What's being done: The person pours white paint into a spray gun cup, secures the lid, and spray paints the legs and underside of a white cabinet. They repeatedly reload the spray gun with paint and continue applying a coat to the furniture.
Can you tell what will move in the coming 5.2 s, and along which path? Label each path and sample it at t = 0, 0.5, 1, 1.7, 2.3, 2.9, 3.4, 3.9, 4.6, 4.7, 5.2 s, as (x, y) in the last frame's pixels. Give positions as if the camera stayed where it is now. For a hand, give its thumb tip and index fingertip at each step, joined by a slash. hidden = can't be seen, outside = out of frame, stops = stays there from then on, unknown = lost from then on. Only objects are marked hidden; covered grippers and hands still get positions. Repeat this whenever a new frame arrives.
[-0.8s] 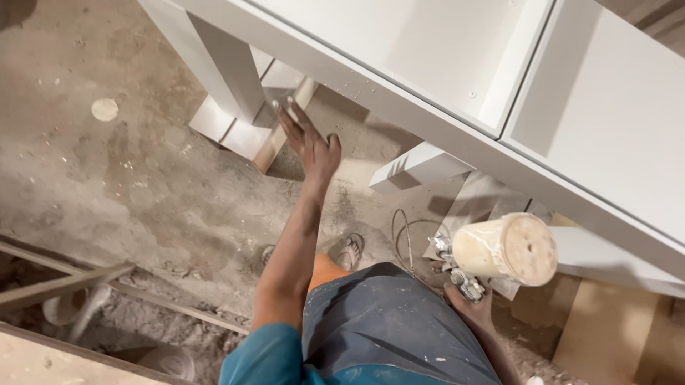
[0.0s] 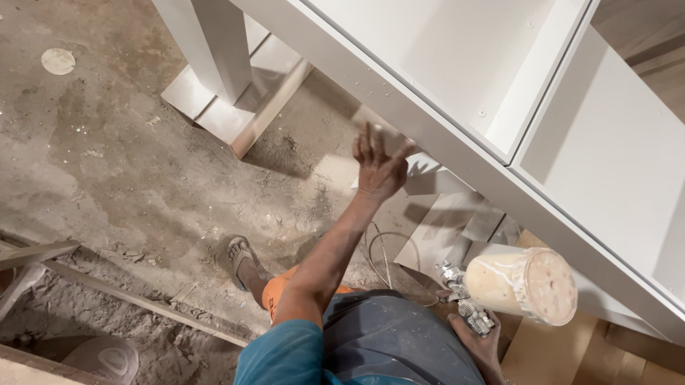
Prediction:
paint spray gun with cream cup: (499, 289) (495, 292) (488, 290) (486, 284) (481, 282) (477, 283) (476, 281) (480, 282) (477, 280) (478, 280) (477, 274)
left hand: (402, 141)/(411, 129) (371, 104)/(377, 84) (334, 87)/(320, 51) (351, 89)/(351, 59) (339, 94)/(339, 58) (341, 93)/(338, 59) (373, 128)/(384, 103) (374, 143)/(390, 122) (377, 136)/(374, 113) (360, 125)/(354, 95) (368, 146)/(367, 123)
right hand: (451, 317)/(454, 312) (450, 315)/(452, 307) (447, 317)/(448, 306) (445, 312)/(445, 302) (441, 310)/(440, 297) (439, 309)/(437, 294) (438, 309)/(436, 295) (440, 312)/(436, 295) (439, 310)/(437, 296) (439, 311)/(436, 296) (441, 304)/(445, 297)

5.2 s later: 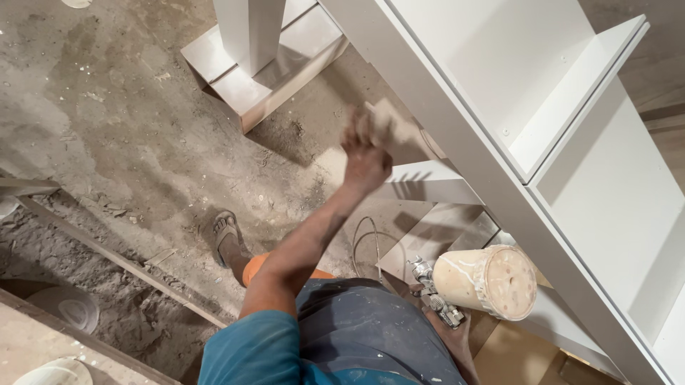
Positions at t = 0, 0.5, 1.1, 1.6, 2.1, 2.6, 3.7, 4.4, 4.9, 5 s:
paint spray gun with cream cup: (466, 284) (467, 284) (462, 284) (456, 281) (450, 284) (429, 299) outside outside outside outside
thin air hose: (369, 242) (369, 242) (369, 242) (369, 242) (369, 242) (369, 242) (369, 242) (319, 335) (256, 309) (246, 298)
left hand: (388, 140)/(397, 114) (389, 115)/(391, 80) (373, 84)/(410, 37) (445, 152)/(498, 144) (340, 48)/outside (435, 214)/(489, 207) (318, 255)/(337, 230) (326, 371)/(329, 360) (210, 272)/(203, 259) (201, 257)/(194, 250)
right hand: (426, 307)/(431, 301) (427, 308)/(431, 301) (423, 307)/(423, 296) (416, 304)/(417, 301) (413, 305)/(424, 291) (395, 315)/(401, 301) outside outside outside outside

